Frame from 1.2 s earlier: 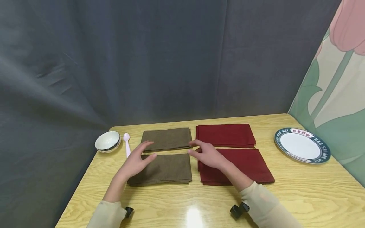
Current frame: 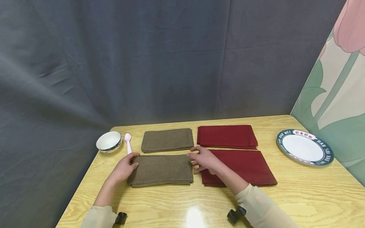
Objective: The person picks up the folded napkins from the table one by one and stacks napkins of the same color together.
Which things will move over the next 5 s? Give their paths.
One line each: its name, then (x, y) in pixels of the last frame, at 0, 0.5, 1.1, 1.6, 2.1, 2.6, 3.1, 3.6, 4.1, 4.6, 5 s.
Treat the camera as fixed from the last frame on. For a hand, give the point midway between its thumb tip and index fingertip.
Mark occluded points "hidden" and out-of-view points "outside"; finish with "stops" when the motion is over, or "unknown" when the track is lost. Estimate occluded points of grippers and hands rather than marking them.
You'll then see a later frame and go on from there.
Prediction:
folded brown napkin: (162, 170) (162, 171) (162, 173) (161, 172) (163, 167) (166, 156) (167, 149) (167, 144) (167, 140) stops
left hand: (143, 159) (142, 160) (143, 160) (144, 159) (144, 154) (146, 144) (148, 138) (149, 134) (149, 131) stops
right hand: (193, 153) (193, 156) (192, 158) (191, 159) (193, 154) (195, 142) (195, 137) (195, 133) (193, 130) (194, 130) (199, 130)

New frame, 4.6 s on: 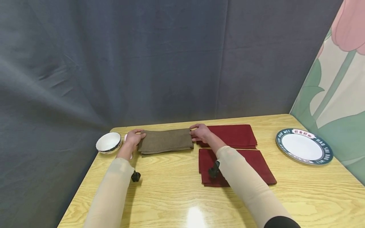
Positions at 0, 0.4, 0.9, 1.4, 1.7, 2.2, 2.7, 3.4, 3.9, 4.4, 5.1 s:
left hand: (149, 132) (147, 132) (142, 131) (157, 132) (169, 138) (182, 147) (192, 154) (198, 155) (202, 154) (204, 154) (206, 157)
right hand: (194, 130) (199, 130) (207, 131) (213, 134) (218, 137) (228, 143) (241, 148) (259, 150) (270, 151) (266, 157) (260, 159)

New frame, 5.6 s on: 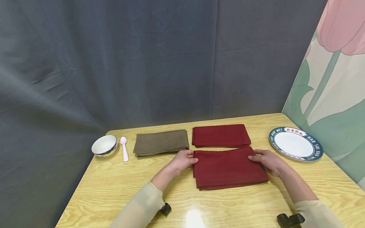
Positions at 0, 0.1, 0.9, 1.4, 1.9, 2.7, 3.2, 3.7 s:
folded dark red napkin: (228, 168) (228, 168) (223, 159) (221, 150) (219, 143) (220, 139) stops
left hand: (201, 155) (201, 155) (199, 145) (197, 137) (196, 132) (197, 128) (198, 130) (190, 128)
right hand: (252, 156) (252, 156) (250, 146) (247, 139) (243, 134) (245, 129) (247, 129) (251, 122)

